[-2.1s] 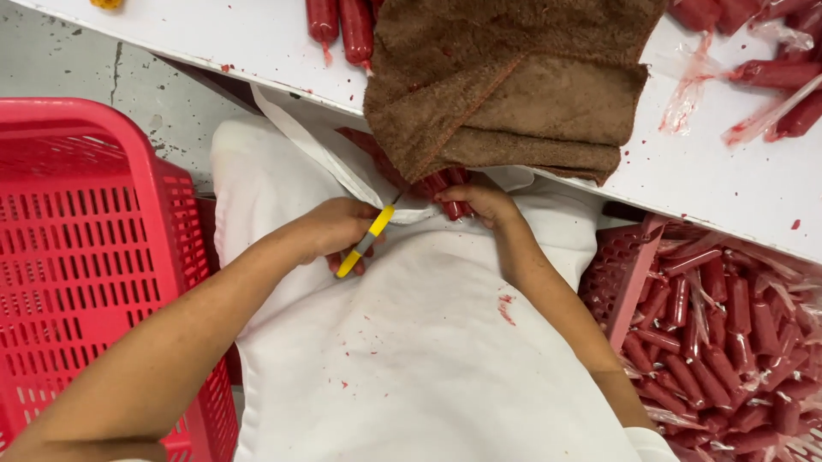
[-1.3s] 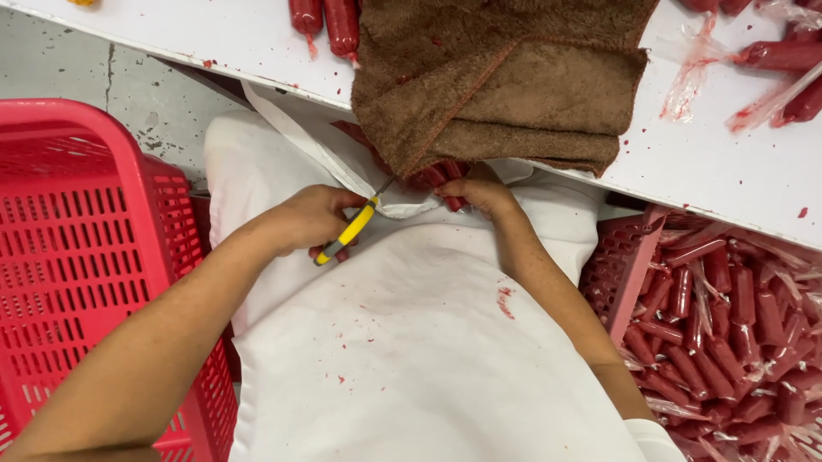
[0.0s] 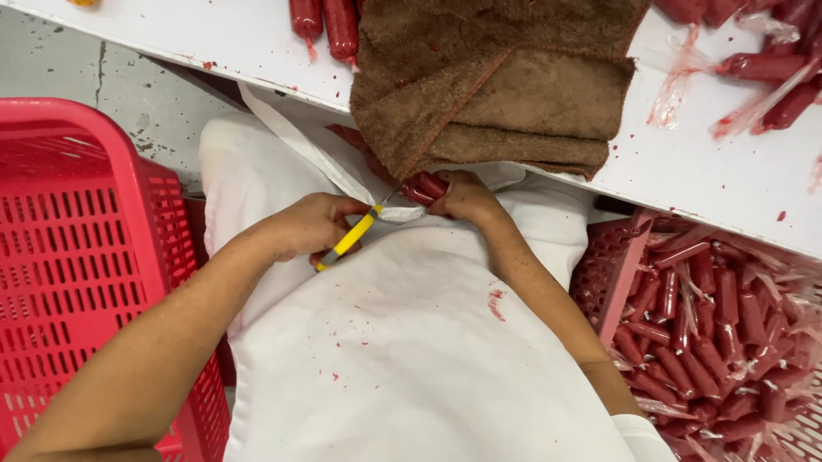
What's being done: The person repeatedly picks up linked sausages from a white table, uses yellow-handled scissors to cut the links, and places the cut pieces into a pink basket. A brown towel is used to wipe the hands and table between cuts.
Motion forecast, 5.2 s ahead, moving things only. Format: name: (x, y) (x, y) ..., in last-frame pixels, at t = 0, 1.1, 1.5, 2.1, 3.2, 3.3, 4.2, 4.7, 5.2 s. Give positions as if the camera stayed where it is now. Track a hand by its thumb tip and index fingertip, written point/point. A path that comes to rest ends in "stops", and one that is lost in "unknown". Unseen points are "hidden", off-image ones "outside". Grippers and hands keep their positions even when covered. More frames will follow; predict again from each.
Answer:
yellow-handled scissors: (366, 221) (350, 219) (343, 192) (355, 206) (346, 200) (344, 198) (350, 190) (347, 194) (357, 206)
bunch of red sausages: (426, 187) (423, 190) (488, 218) hidden hidden hidden hidden hidden hidden
left hand: (360, 248)/(372, 215) (347, 247)/(358, 215) (349, 215)/(356, 186) (357, 224)/(360, 195) (350, 216)/(351, 194) (349, 214)/(348, 193) (354, 213)/(355, 186) (352, 214)/(352, 189) (352, 219)/(366, 189)
right hand: (427, 216)/(427, 190) (429, 214)/(424, 185) (488, 246)/(463, 212) outside outside outside outside outside outside

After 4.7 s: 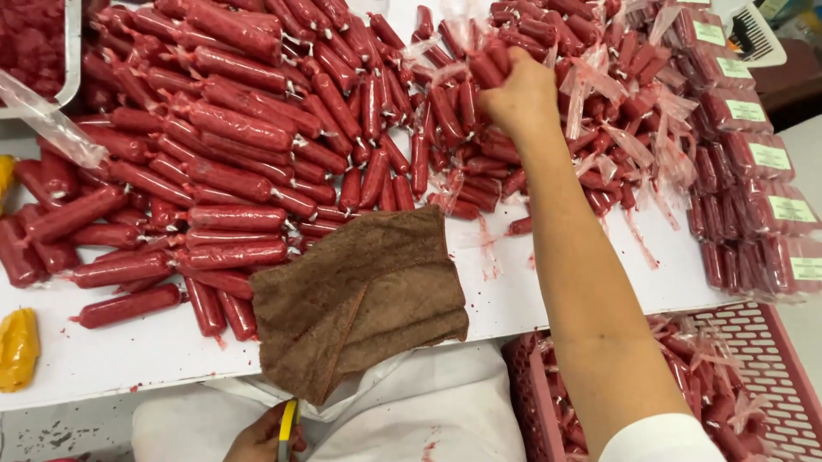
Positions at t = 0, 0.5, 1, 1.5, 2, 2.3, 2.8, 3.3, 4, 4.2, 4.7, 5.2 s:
yellow-handled scissors: (289, 412) (300, 423) (265, 461) (290, 456) (291, 452) (281, 456) (288, 455) (273, 438) (271, 418) (269, 420) (261, 413) (261, 410)
bunch of red sausages: (491, 64) (505, 110) (386, 398) (366, 383) (367, 381) (365, 384) (362, 384) (371, 400) outside hidden hidden hidden
bunch of red sausages: hidden hidden hidden hidden hidden hidden hidden hidden hidden hidden (517, 136) (489, 174)
left hand: (299, 431)/(293, 403) (298, 440)/(305, 402) outside/(282, 461) outside/(300, 446) outside/(302, 444) outside/(294, 447) outside/(300, 449) (271, 461)/(277, 421) (276, 435)/(274, 402) (275, 437)/(270, 401) (268, 437)/(266, 403) (267, 431)/(271, 407)
right hand: (478, 109)/(486, 73) (472, 138)/(499, 105) (381, 424)/(372, 390) (366, 402)/(350, 375) (365, 399)/(356, 377) (364, 403)/(356, 382) (368, 407)/(360, 387) (379, 408)/(364, 399) outside (356, 121)/(354, 92) (526, 155)/(536, 130) (498, 183)/(488, 159)

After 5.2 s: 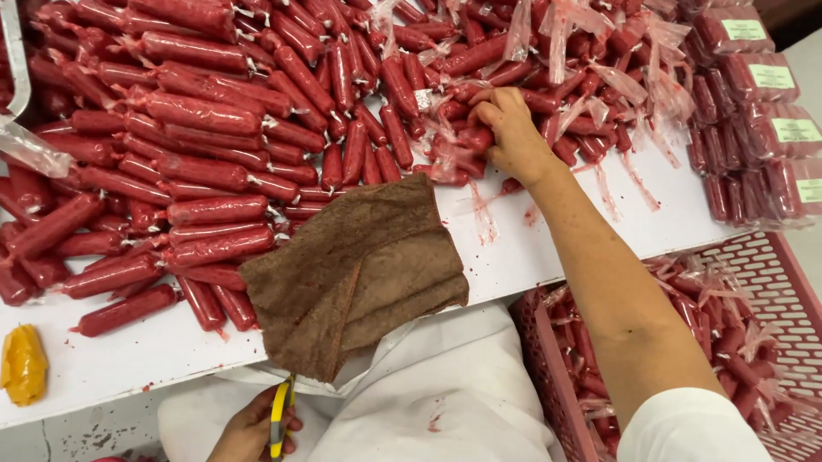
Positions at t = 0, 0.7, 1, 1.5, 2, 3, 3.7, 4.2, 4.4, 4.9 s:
yellow-handled scissors: (281, 397) (283, 397) (284, 398) (286, 397) (276, 402) (308, 430) (303, 443) (295, 400) (290, 397) (286, 406)
bunch of red sausages: (477, 137) (526, 130) (534, 118) (410, 55) (381, 344) (374, 362) (384, 351) outside hidden hidden
left hand: (290, 415)/(291, 393) (283, 412)/(292, 396) (282, 415)/(293, 391) (277, 420)/(289, 386) (288, 436)/(287, 407) outside/(316, 419) outside/(309, 422) (300, 424)/(299, 388) (291, 414)/(291, 379) (285, 412)/(281, 385)
right hand: (487, 145)/(474, 121) (514, 108)/(503, 97) (490, 126)/(497, 92) (399, 99)/(417, 47) (381, 369)/(385, 348) (366, 385)/(362, 360) (383, 368)/(381, 351) (241, 52)/outside outside (430, 96)/(403, 84)

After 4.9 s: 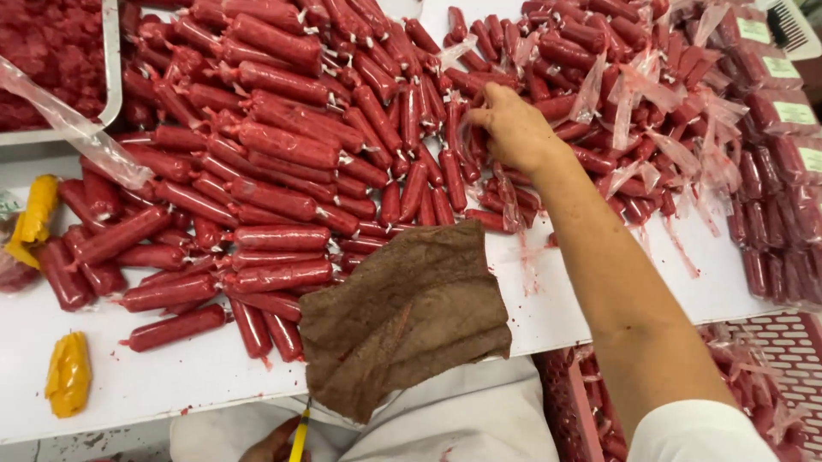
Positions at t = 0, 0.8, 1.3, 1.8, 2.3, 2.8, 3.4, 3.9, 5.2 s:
yellow-handled scissors: (301, 435) (300, 430) (300, 427) (302, 430) outside (341, 427) (379, 364) (285, 399) outside
bunch of red sausages: (467, 132) (455, 118) (526, 132) (570, 140) (549, 195) (512, 210) (446, 396) (482, 158) (426, 375)
left hand: (300, 443)/(296, 411) (298, 442)/(295, 416) (297, 442)/(299, 415) (299, 445)/(305, 414) outside/(324, 442) unknown
right hand: (492, 145)/(467, 132) (434, 135)/(466, 106) (541, 113)/(534, 75) (579, 139)/(590, 106) (527, 213)/(518, 183) (488, 214)/(498, 203) (433, 416)/(417, 398) (497, 160)/(473, 153) (408, 363)/(413, 362)

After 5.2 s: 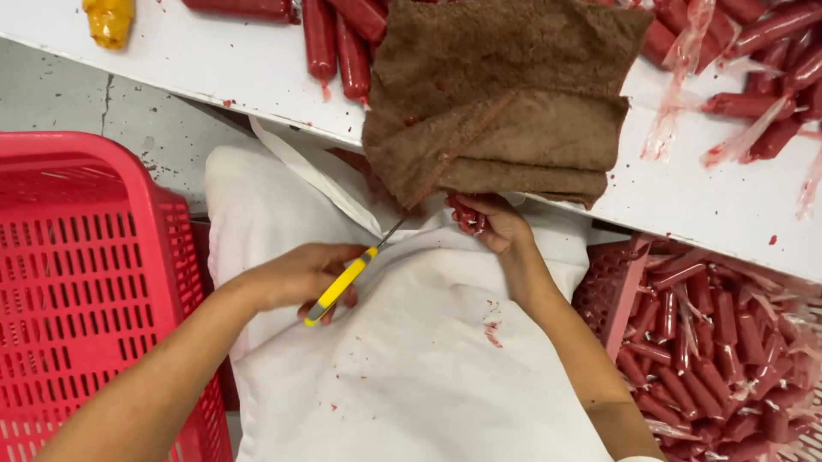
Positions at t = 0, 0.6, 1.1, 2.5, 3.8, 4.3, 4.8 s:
yellow-handled scissors: (357, 267) (377, 247) (373, 252) (361, 221) (350, 215) stops
bunch of red sausages: (467, 214) (452, 215) (439, 217) outside hidden hidden hidden
bunch of red sausages: hidden hidden hidden hidden outside outside (814, 109)
left hand: (352, 297)/(370, 259) (374, 276)/(386, 241) (366, 280)/(379, 246) (358, 236)/(367, 205) (338, 228)/(357, 207) (344, 221)/(356, 213) (334, 233)/(354, 210)
right hand: (454, 195)/(459, 198) (438, 223)/(444, 215) (429, 237)/(438, 224) outside outside (797, 17)/outside (795, 114)/outside

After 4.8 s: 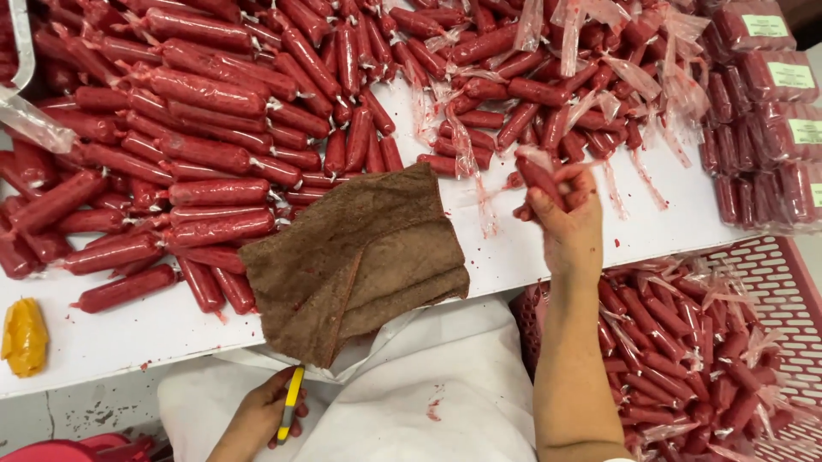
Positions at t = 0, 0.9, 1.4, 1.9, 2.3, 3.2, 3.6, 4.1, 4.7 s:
yellow-handled scissors: (295, 384) (376, 339) (263, 326) (288, 336) (320, 334) (271, 393) outside (313, 421) (317, 418)
bunch of red sausages: (543, 184) (410, 363) (514, 138) (494, 91) (455, 153) (495, 202) (396, 345) (380, 340) (373, 355)
left hand: (288, 404)/(301, 371) (388, 379)/(371, 315) (294, 345)/(243, 297) (317, 363)/(275, 306) (340, 363)/(314, 310) (302, 434)/(264, 372) outside/(317, 458) (320, 447)/(326, 405) (318, 448)/(324, 403)
right hand: (534, 192)/(556, 179) (412, 356)/(401, 377) (490, 163)/(496, 154) (478, 117)/(475, 97) (467, 169)/(452, 139) (479, 224)/(484, 200) (384, 363)/(387, 347) (370, 352)/(371, 331) (364, 376)/(374, 356)

